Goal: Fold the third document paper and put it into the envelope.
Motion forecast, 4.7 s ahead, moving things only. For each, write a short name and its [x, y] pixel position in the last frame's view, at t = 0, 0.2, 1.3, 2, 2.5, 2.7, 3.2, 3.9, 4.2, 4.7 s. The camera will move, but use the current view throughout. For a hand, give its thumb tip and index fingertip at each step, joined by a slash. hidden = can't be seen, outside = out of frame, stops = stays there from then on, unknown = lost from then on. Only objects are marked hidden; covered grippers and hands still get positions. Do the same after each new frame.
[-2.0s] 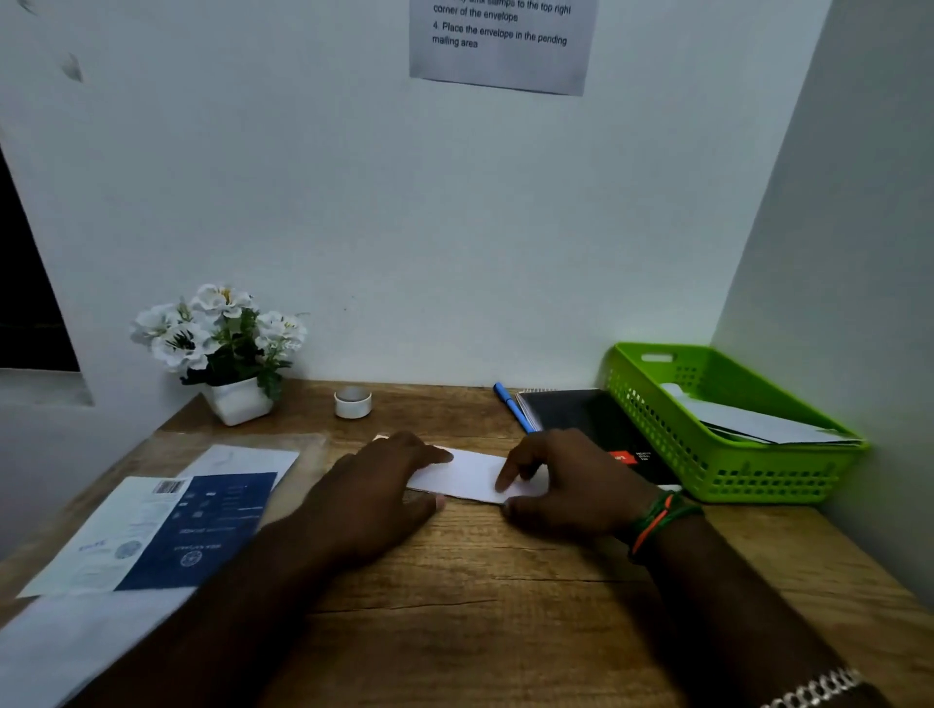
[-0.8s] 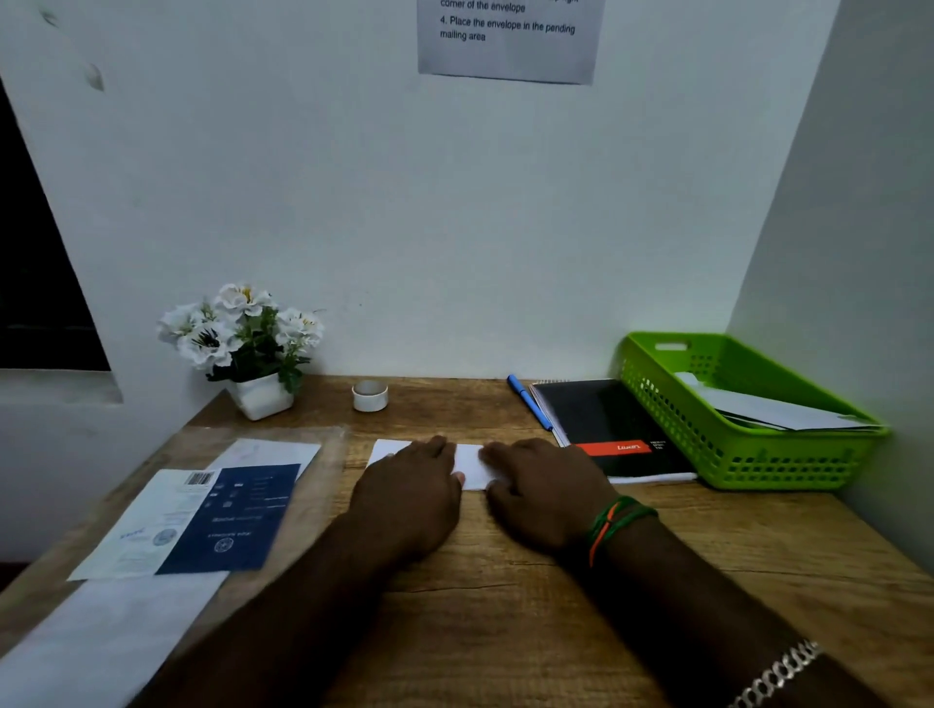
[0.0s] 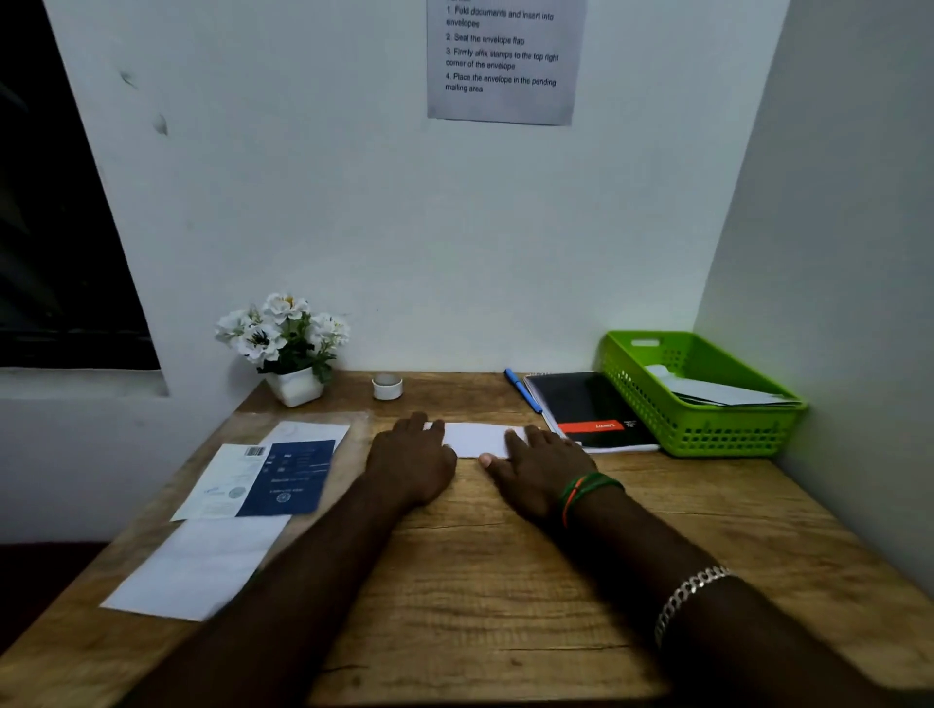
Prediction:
folded white document paper: [473, 439] [471, 444] [476, 460] [476, 469] stops
long white envelope: [231, 531] [231, 531] [231, 531] [245, 533] [202, 547] [197, 548] [211, 578] [325, 409] [397, 401] [408, 432]
left hand: [451, 444]/[440, 420] [455, 451]/[443, 420] [430, 427]/[429, 435] [166, 519]/[194, 524] [154, 527]/[174, 512] [156, 532]/[175, 513] [108, 563]/[181, 529] [418, 466]/[383, 293] [472, 455]/[476, 338] [453, 463]/[460, 372]
right hand: [485, 453]/[510, 435] [497, 432]/[511, 425] [541, 442]/[539, 443] [296, 557]/[277, 523] [180, 613]/[193, 580] [155, 621]/[194, 588] [152, 699]/[172, 662] [418, 374]/[442, 334] [531, 393]/[514, 390] [517, 416]/[498, 408]

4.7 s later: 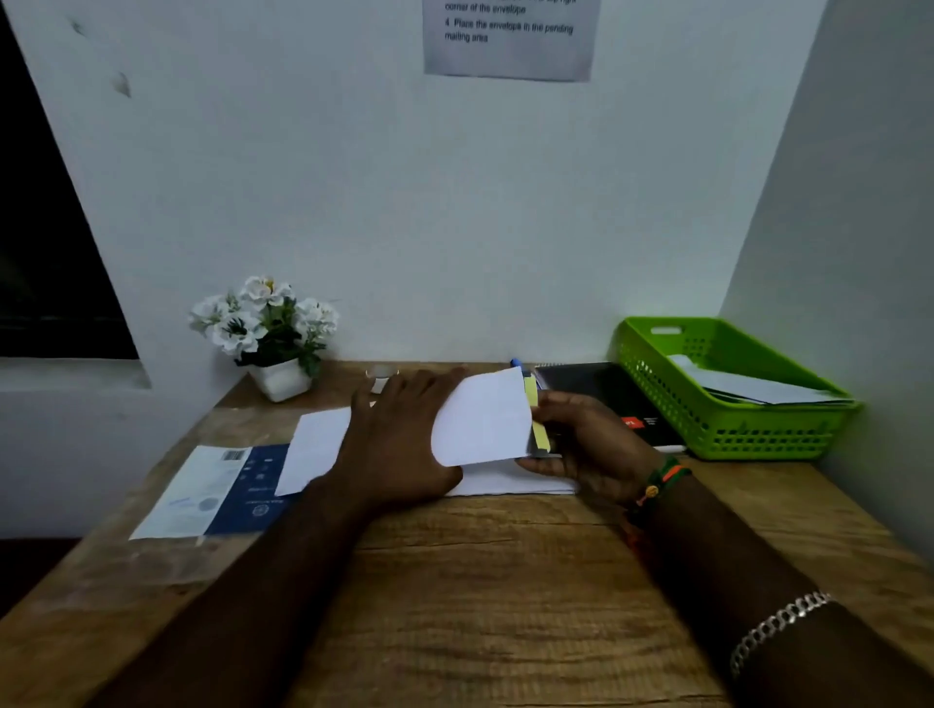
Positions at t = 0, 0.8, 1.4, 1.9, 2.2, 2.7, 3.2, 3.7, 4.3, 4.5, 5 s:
folded white document paper: [490, 480] [487, 475] [572, 399] [567, 379] [573, 378] [569, 398] [542, 420] [536, 413] hidden hidden hidden
long white envelope: [406, 431] [390, 436] [358, 419] [354, 420] [355, 417] [369, 419] [390, 429] [398, 432] [409, 436] stops
left hand: [455, 468]/[463, 365] [472, 476]/[445, 372] [437, 447]/[406, 356] [432, 444]/[398, 355] [434, 446]/[400, 353] [450, 452]/[419, 361] [472, 459]/[444, 367] [479, 461]/[452, 371] [491, 465]/[463, 367] [488, 463]/[462, 365] [495, 470]/[475, 379]
right hand: [528, 415]/[506, 405] [535, 437]/[538, 419] [617, 385]/[619, 378] [619, 369]/[623, 369] [630, 366]/[634, 364] [614, 377]/[618, 374] [587, 372]/[581, 379] [573, 373]/[549, 406] [516, 410]/[503, 417] [532, 409]/[558, 380] [533, 409]/[534, 401]

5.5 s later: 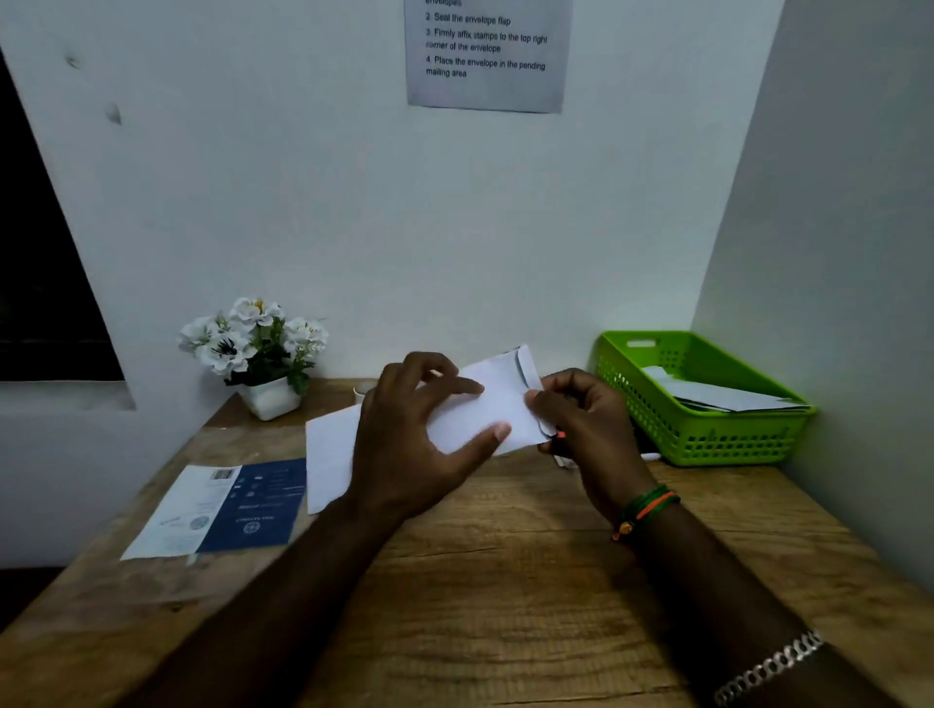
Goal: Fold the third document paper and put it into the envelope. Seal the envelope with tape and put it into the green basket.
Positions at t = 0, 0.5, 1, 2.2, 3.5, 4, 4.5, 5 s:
long white envelope: [428, 425] [492, 341] [439, 423] [424, 478] stops
small white tape roll: [363, 391] hidden hidden [378, 395] [479, 416] [481, 408] [481, 414] [482, 423]
left hand: [508, 425]/[483, 392] [481, 279]/[479, 310] [330, 379]/[327, 386] [402, 402]/[376, 377] [473, 445]/[479, 372] [486, 426]/[485, 387] [487, 440]/[485, 378] [487, 445]/[489, 383]
right hand: [529, 395]/[538, 395] [469, 361]/[479, 330] [550, 445]/[558, 428] [517, 422]/[522, 429] [480, 431]/[492, 390] [488, 425]/[500, 371] [493, 415]/[493, 397] [503, 411]/[494, 404]

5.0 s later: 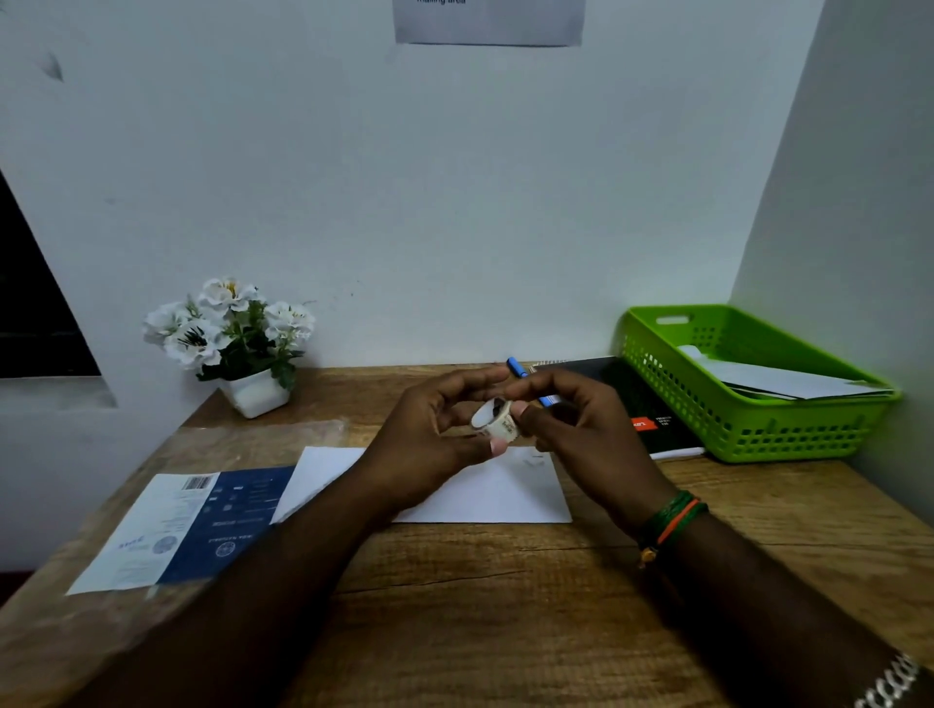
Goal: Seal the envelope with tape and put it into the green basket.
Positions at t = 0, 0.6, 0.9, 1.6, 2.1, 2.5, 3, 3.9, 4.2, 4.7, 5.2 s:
small white tape roll: [495, 420] [500, 426] [492, 422] [497, 425] [489, 425] [483, 421] [474, 419] [392, 378] [379, 385] [375, 392] [375, 392]
small printed piece of tape: hidden hidden hidden hidden hidden [511, 416] [507, 421] [535, 408] [538, 411] [530, 432] [520, 419]
left hand: [502, 447]/[502, 372] [504, 451]/[507, 381] [496, 444]/[503, 377] [500, 445]/[508, 380] [492, 439]/[509, 396] [491, 433]/[502, 394] [486, 433]/[493, 396] [393, 395]/[402, 357] [392, 391]/[392, 369] [520, 402]/[517, 390] [510, 413]/[508, 399]
right hand: [520, 406]/[508, 398] [524, 406]/[519, 409] [532, 393]/[527, 387] [521, 403]/[515, 398] [524, 410]/[524, 413] [517, 408]/[523, 385] [512, 418]/[521, 425] [543, 402]/[549, 409] [545, 402]/[545, 403] [536, 422]/[527, 421] [535, 416]/[538, 410]

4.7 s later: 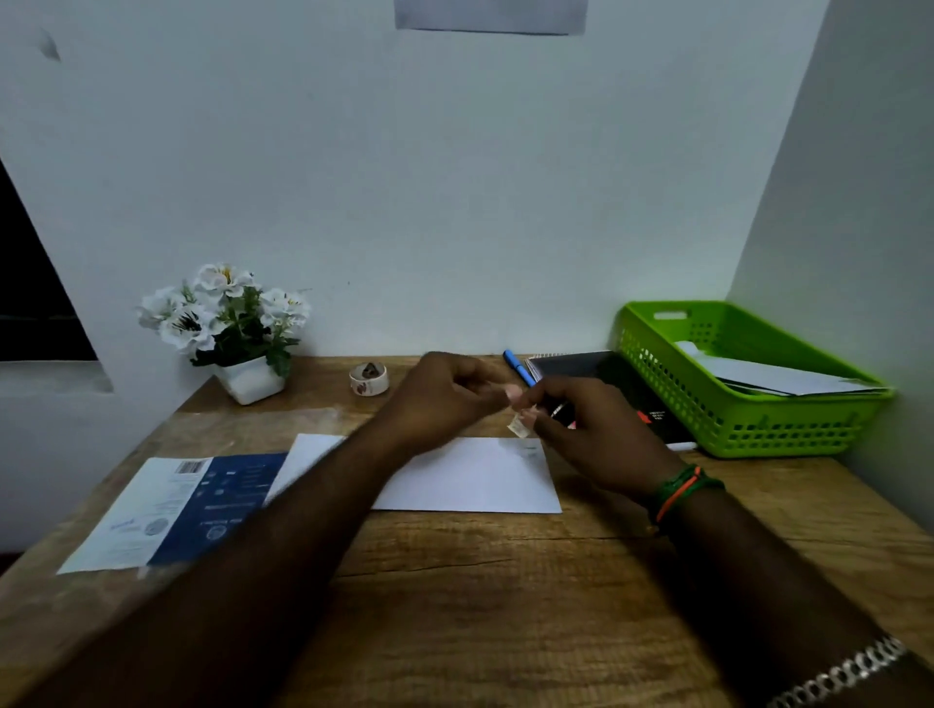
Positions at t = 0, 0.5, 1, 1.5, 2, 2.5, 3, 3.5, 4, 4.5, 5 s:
small printed piece of tape: [522, 423] [513, 411] [519, 422] [544, 422] [526, 449] [523, 448] [520, 450] [526, 452] [526, 452] [525, 455] [531, 434]
left hand: [513, 394]/[511, 382] [503, 404]/[502, 390] [513, 426]/[514, 406] [511, 444]/[510, 409] [515, 449]/[513, 421] [515, 450]/[516, 424] stops
right hand: [529, 414]/[520, 412] [528, 408]/[531, 402] [531, 421]/[525, 406] [556, 417]/[547, 414] [535, 436]/[529, 439] [537, 438]/[526, 442] [532, 432]/[525, 440] [575, 419]/[548, 417] [558, 444]/[529, 442] [527, 454]/[526, 447] [540, 426]/[535, 429]

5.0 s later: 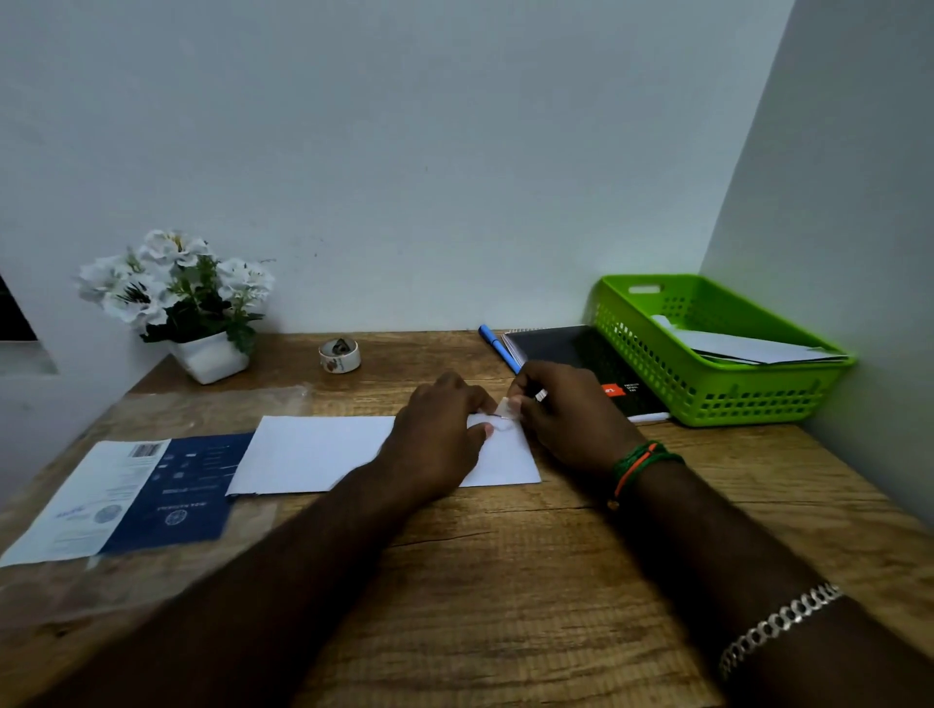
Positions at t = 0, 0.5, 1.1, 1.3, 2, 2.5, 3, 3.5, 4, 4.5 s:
small printed piece of tape: [508, 407] [509, 402] [504, 424] [505, 421] [506, 424] [504, 422] [502, 425] [501, 423] [508, 428] [513, 427]
left hand: [494, 423]/[496, 400] [495, 422]/[497, 399] [493, 421]/[503, 403] [488, 415]/[502, 408] [514, 424]/[502, 412] [483, 413]/[493, 410] [485, 413]/[491, 404] [485, 410]/[490, 400] [480, 420]/[489, 403] [311, 447]/[271, 401]
right hand: [517, 399]/[512, 402] [529, 402]/[507, 395] [522, 428]/[501, 428] [552, 413]/[523, 425] [510, 422]/[516, 421] [485, 425]/[519, 413] [509, 405]/[530, 406] [494, 416]/[522, 410] [509, 440]/[513, 409] [500, 469]/[530, 434]

